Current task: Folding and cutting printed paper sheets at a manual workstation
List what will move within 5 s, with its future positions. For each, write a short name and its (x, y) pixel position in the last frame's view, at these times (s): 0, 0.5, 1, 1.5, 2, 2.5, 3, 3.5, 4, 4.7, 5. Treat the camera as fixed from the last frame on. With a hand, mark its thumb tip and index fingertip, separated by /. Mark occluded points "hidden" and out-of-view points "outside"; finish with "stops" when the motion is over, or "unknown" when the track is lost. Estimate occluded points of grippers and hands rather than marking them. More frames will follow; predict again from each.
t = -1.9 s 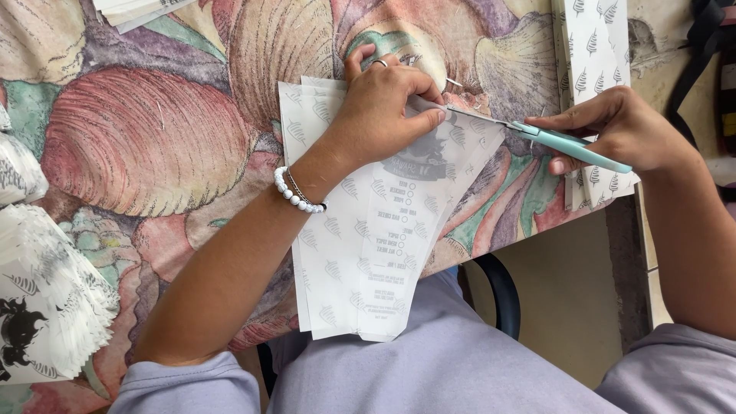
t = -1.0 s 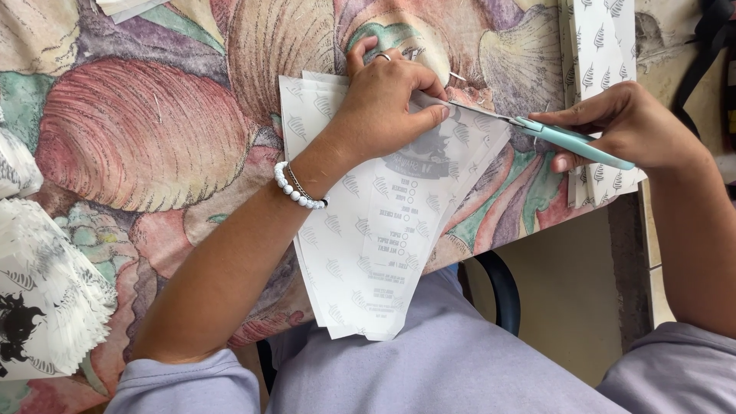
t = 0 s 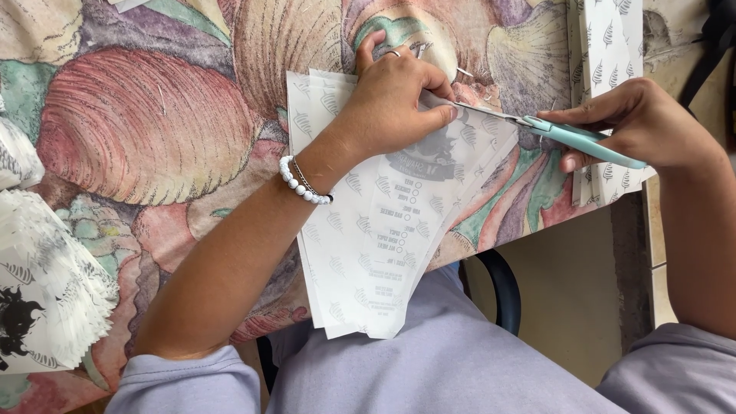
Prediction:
teal-handled scissors: (547, 128) (547, 128) (569, 89) (463, 13) (481, 57) stops
tapered printed paper sheets: (385, 202) (386, 203) (387, 199) (371, 218) (383, 157) (357, 184) (332, 227) (329, 242) (342, 243) (352, 266) (342, 267)
left hand: (456, 111)/(449, 111) (456, 110)/(449, 113) (460, 106)/(451, 108) (388, 150)/(371, 141) (332, 122)/(313, 100) (285, 211)/(275, 182) (257, 265)/(233, 218) (257, 292)/(238, 257) (263, 300)/(247, 292) (261, 338)/(251, 310) (242, 343)/(236, 309)
right hand: (563, 171)/(543, 124) (562, 171)/(543, 123) (572, 138)/(566, 82) (484, 58)/(494, 27) (496, 144)/(508, 53) (477, 201)/(528, 94) (458, 213)/(476, 166) (460, 221)/(542, 183) (468, 257)/(551, 177) (467, 234)/(499, 205) (478, 240)/(515, 198)

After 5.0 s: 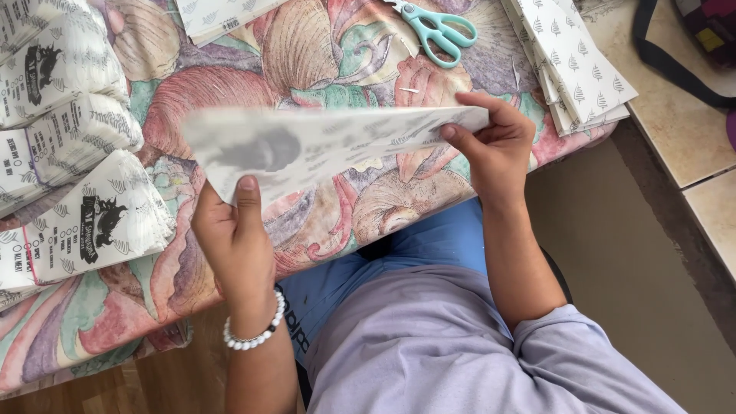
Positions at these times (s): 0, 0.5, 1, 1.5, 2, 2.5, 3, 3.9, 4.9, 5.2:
tapered printed paper sheets: (322, 140) (328, 131) (340, 118) (332, 136) (330, 137) (325, 129) (317, 130) (306, 127) (318, 133) (321, 129)
left hand: (245, 179)/(243, 160) (245, 167)/(238, 159) (243, 163)/(253, 151) (226, 175)/(232, 171) (233, 177)/(230, 169) (237, 170)/(238, 161) (235, 170)/(238, 161) (243, 179)/(239, 171) (248, 182)/(237, 171) (237, 178)/(234, 174)
right hand: (443, 134)/(462, 91) (423, 128)/(446, 83) (429, 120)/(456, 71) (428, 125)/(453, 79) (419, 127)/(440, 81) (419, 97)/(451, 38) (345, 70)/(346, 69) (342, 78)/(348, 79) (347, 74)/(358, 81) (429, 134)/(403, 29)

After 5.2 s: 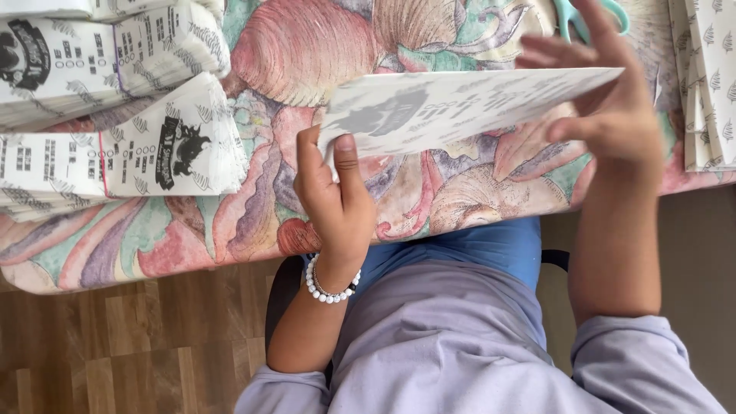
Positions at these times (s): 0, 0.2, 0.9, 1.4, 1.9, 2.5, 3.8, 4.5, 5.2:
tapered printed paper sheets: (449, 106) (448, 91) (449, 102) (444, 97) (438, 90) (446, 164) (450, 150) (445, 115) (446, 106)
left hand: (342, 141)/(335, 134) (340, 137)/(327, 120) (338, 134)/(344, 129) (341, 136)/(337, 128) (341, 137)/(343, 138) (376, 94)/(387, 93) (358, 88)/(361, 95) (368, 86)/(372, 89) (347, 102)/(344, 85)
right hand: (559, 138)/(578, 4) (519, 110)/(536, 80) (522, 105)/(545, 84) (508, 69)/(522, 39) (486, 25)/(493, 41) (429, 87)/(424, 93) (448, 94)/(428, 92) (507, 93)/(513, 12) (550, 94)/(606, 41)

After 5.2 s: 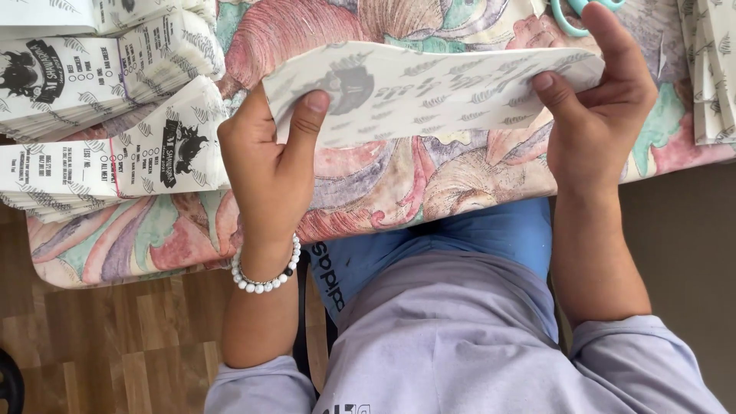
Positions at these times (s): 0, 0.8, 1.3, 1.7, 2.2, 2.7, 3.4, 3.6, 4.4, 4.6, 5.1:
tapered printed paper sheets: (425, 92) (430, 93) (433, 83) (431, 78) (441, 90) (426, 85) (419, 201) (450, 178) (456, 136) (452, 147) (452, 148)
left hand: (320, 93)/(319, 77) (314, 106)/(313, 95) (323, 99)/(329, 99) (319, 101)/(318, 90) (323, 100)/(328, 90) (325, 100)/(331, 89) (331, 207)/(348, 197) (348, 134)/(320, 104) (365, 75)/(360, 96) (353, 78)/(356, 98) (367, 77)/(366, 92)
right hand: (537, 74)/(590, 14) (529, 94)/(599, 30) (529, 90)/(589, 33) (522, 99)/(582, 39) (531, 100)/(599, 28) (452, 58)/(459, 45) (460, 87)/(456, 93) (437, 74)/(433, 85) (423, 71)/(414, 75) (425, 73)/(414, 76) (433, 82)/(399, 81)

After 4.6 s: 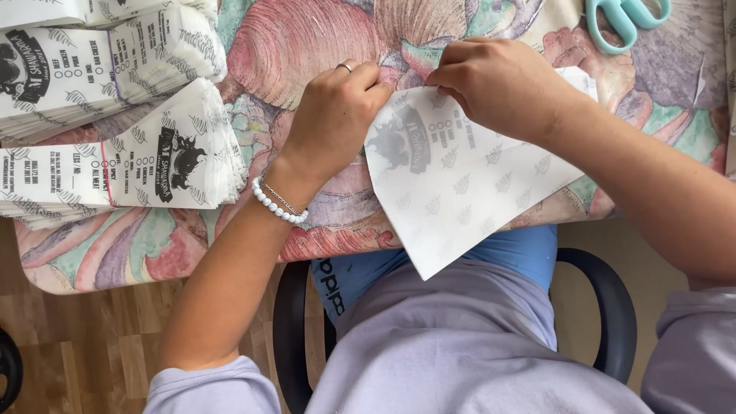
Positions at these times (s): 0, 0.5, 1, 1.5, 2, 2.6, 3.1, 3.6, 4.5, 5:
tapered printed paper sheets: (466, 167) (466, 169) (460, 169) (460, 178) (473, 162) (473, 168) (470, 165) (473, 165) (481, 158) (483, 155)
left hand: (363, 87)/(365, 110) (378, 89)/(376, 105) (360, 97)/(347, 104) (387, 114)/(396, 104) (381, 118)/(404, 97) (375, 129)/(410, 97) (389, 123)/(423, 92) (396, 124)/(428, 92) (411, 133)/(441, 90) (423, 126)/(461, 87)
right hand: (441, 84)/(428, 85) (450, 94)/(412, 91) (439, 103)/(416, 93) (434, 101)/(419, 96) (442, 97)/(433, 95) (547, 67)/(498, 76) (542, 95)/(499, 90) (543, 97)/(498, 90) (534, 92)/(532, 93) (550, 90)/(522, 87)

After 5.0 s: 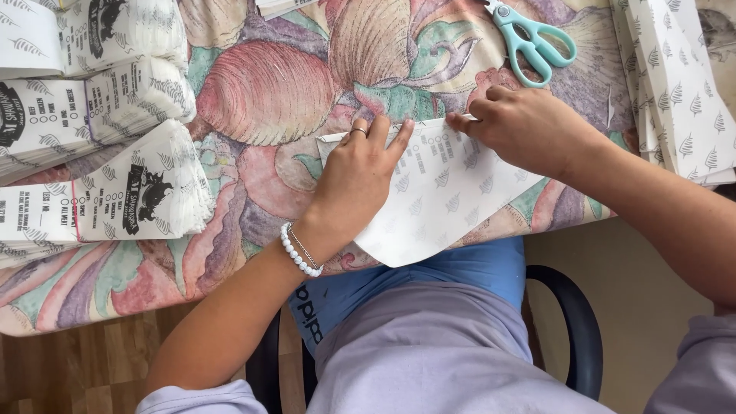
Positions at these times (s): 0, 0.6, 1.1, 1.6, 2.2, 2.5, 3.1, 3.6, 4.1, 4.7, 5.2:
tapered printed paper sheets: (435, 182) (434, 181) (422, 188) (428, 185) (434, 177) (423, 203) (442, 165) (455, 169) (442, 82) (520, 134) (475, 166)
left hand: (379, 158)/(408, 124) (377, 155)/(403, 124) (368, 163)/(383, 131) (392, 166)/(388, 125) (370, 172)/(372, 132) (376, 176)/(377, 131) (399, 156)/(396, 123) (446, 144)/(436, 135) (366, 130)/(361, 120) (333, 224)/(338, 141) (382, 145)/(380, 125)
right hand: (487, 123)/(464, 122) (535, 104)/(524, 112) (473, 125)/(468, 129) (498, 124)/(493, 125) (495, 128)/(491, 129) (408, 144)/(398, 137) (520, 126)/(512, 123) (547, 107)/(593, 54) (468, 140)/(494, 65) (581, 123)/(584, 47) (458, 124)/(445, 105)

